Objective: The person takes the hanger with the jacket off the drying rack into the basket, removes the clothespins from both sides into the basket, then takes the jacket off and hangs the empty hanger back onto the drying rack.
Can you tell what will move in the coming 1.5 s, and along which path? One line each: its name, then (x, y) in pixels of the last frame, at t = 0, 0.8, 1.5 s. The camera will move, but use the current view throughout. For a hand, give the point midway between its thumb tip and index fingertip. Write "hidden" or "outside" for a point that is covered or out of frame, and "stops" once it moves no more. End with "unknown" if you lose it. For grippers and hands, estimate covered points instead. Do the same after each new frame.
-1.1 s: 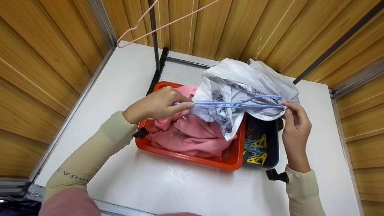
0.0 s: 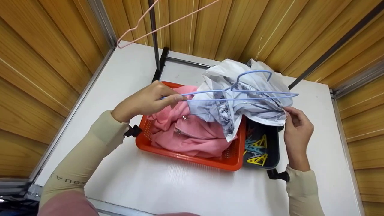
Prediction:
blue wire hanger: (231, 91) (247, 64) (267, 49)
left hand: (188, 102) (200, 94) (223, 83)
right hand: (288, 111) (281, 116) (276, 121)

